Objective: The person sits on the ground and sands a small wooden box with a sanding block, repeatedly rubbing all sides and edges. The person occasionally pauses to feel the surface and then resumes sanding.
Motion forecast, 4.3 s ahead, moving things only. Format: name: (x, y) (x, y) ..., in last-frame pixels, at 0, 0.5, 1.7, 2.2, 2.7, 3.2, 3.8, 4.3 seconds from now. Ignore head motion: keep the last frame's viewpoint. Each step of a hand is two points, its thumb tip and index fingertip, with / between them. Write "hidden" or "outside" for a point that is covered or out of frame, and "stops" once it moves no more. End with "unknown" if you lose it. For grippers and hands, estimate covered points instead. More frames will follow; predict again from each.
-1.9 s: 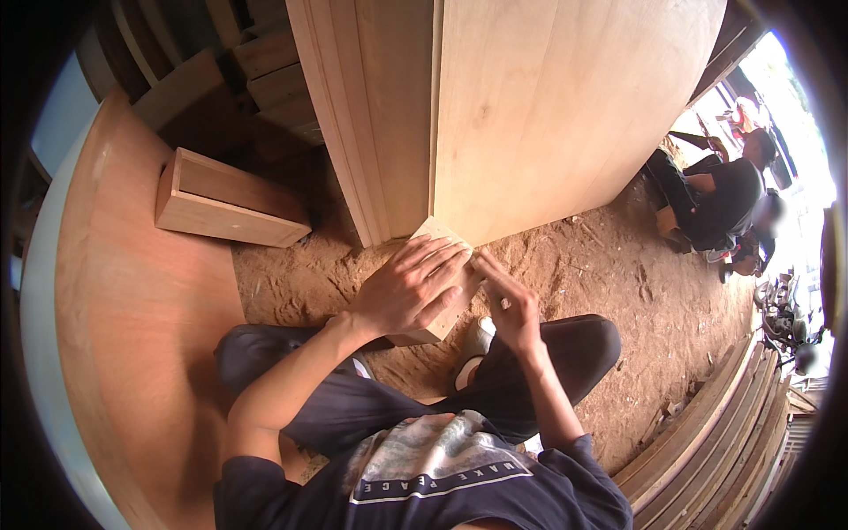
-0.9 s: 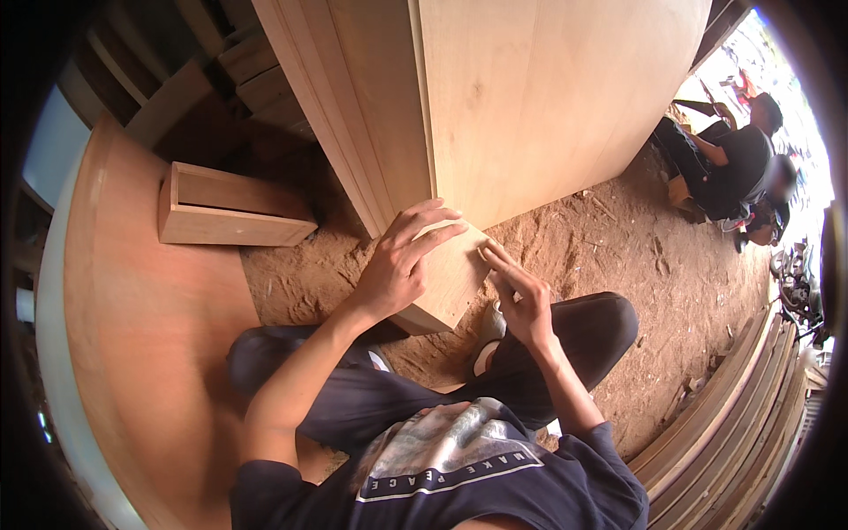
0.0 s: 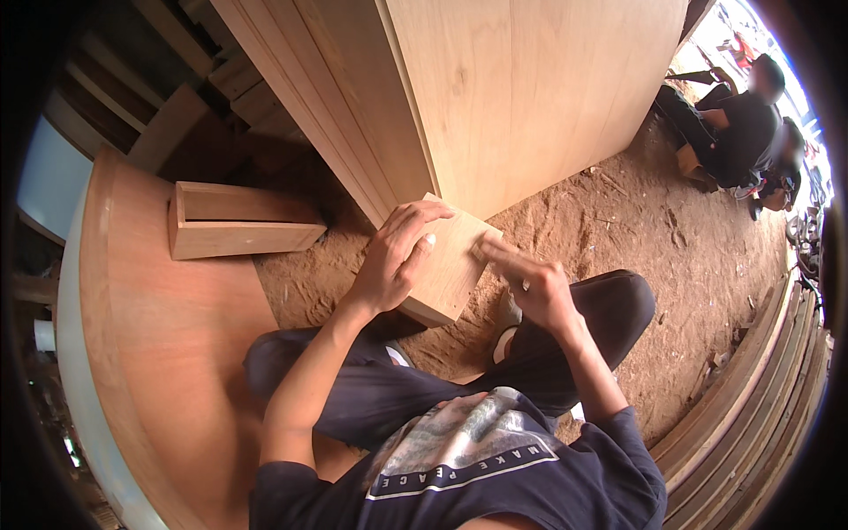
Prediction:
small wooden box (drawer): (445, 260) (446, 263) (449, 277) (443, 261) (428, 283) stops
small sanding block: (484, 245) (533, 251) (520, 268) (449, 284) (457, 272) (477, 264) (477, 266) (478, 273)
left hand: (428, 237)/(447, 217) (432, 241)/(452, 226) (446, 283)/(477, 260) (430, 244)/(448, 212) (356, 198)/(352, 155) (116, 392)/(76, 343) (112, 398)/(74, 339) (244, 204)/(276, 150)
right hand: (504, 280)/(484, 247) (545, 279)/(537, 260) (533, 300)/(530, 274) (480, 311)/(460, 284) (479, 305)/(465, 281) (494, 294)/(482, 274) (498, 293)/(482, 275) (508, 300)/(484, 281)

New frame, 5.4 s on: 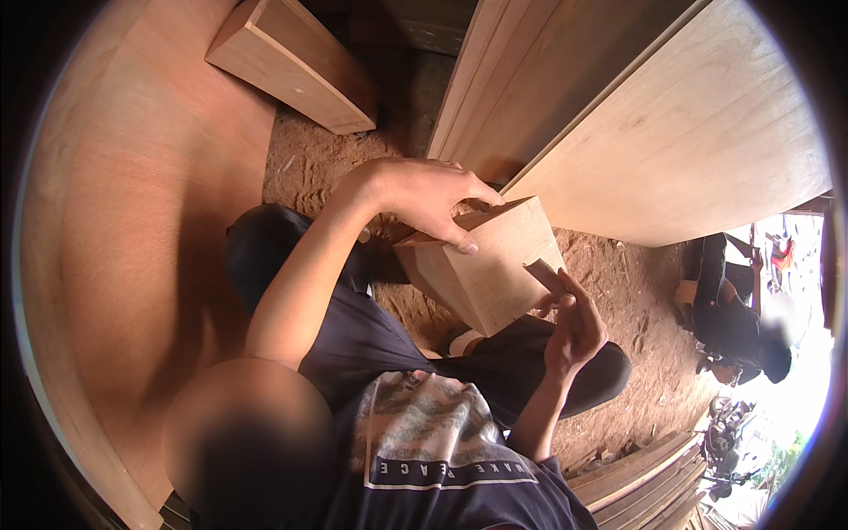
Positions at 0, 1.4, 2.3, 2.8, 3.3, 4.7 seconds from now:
small sanding block: (545, 276) (550, 273) (492, 252) (530, 213) (511, 230) (517, 227)
left hand: (467, 248)/(493, 202) (486, 210)/(485, 160) (449, 283)/(467, 237) (451, 283)/(473, 237) (445, 279)/(479, 232) (440, 285)/(491, 227)
right hand: (564, 292)/(560, 271) (567, 289)/(566, 268) (499, 297)/(492, 268) (538, 250)/(528, 226) (509, 271)/(505, 241) (516, 253)/(515, 240)

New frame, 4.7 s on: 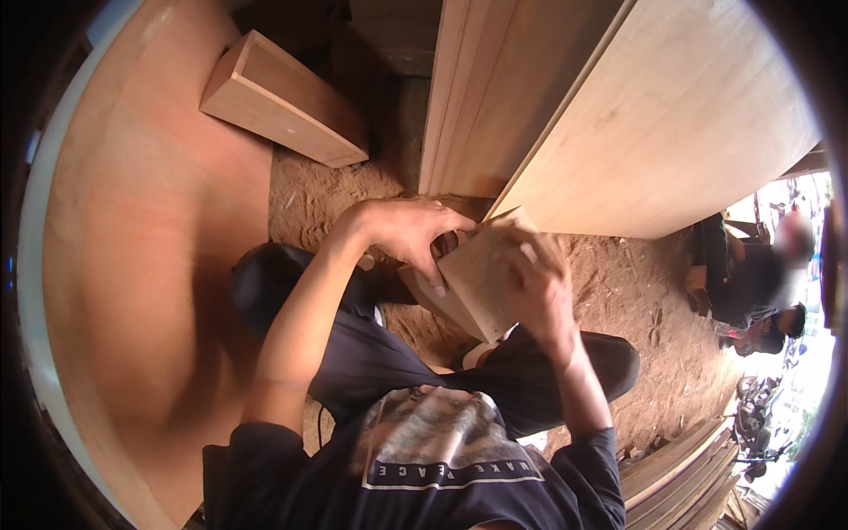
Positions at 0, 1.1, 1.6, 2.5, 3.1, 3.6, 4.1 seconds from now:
small wooden box (drawer): (477, 278) (478, 269) (474, 269) (504, 257) (502, 255) (481, 263) (505, 299)
small sanding block: (504, 232) (516, 223) (492, 230) (451, 242) (460, 230) (468, 221) hidden
left hand: (437, 295)/(481, 235) (442, 284)/(481, 231) (436, 282)/(465, 238) (441, 284)/(465, 237) (453, 309)/(464, 255) (380, 237)/(434, 230) (462, 306)/(463, 280)
right hand: (506, 257)/(503, 244) (479, 267)/(503, 219) (479, 270)/(501, 224) (480, 274)/(476, 243) (473, 281)/(472, 247) (474, 269)/(468, 234) (505, 282)/(501, 260)

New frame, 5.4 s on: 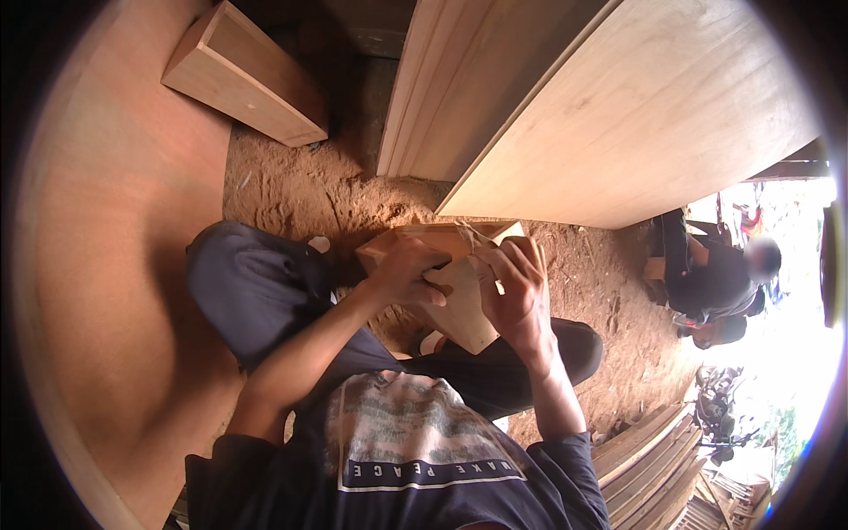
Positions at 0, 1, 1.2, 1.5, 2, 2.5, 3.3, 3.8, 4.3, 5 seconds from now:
small wooden box (drawer): (457, 285) (426, 238) (430, 238) (433, 236) (428, 234) (416, 234) (416, 243) (472, 256) stops
small sanding block: (470, 238) (491, 271) (443, 296) (461, 279) (451, 282) (454, 280) (505, 246) (530, 275) (520, 280) (487, 267)
left hand: (451, 308)/(434, 268) (336, 199)/(374, 208) (342, 199)/(379, 199) (350, 199)/(386, 198) (343, 197)/(376, 193) (329, 195)/(374, 189) (344, 210)/(364, 197) (451, 297)/(483, 235) (465, 315)/(498, 266) (432, 262)/(473, 200)
right hand: (496, 258)/(487, 243) (457, 285)/(473, 281) (420, 302)/(439, 300) (431, 297)/(445, 288) (431, 292)/(439, 297) (451, 282)/(458, 281) (500, 275)/(508, 249) (535, 291)/(536, 278) (511, 303)/(529, 285) (469, 304)/(479, 272)

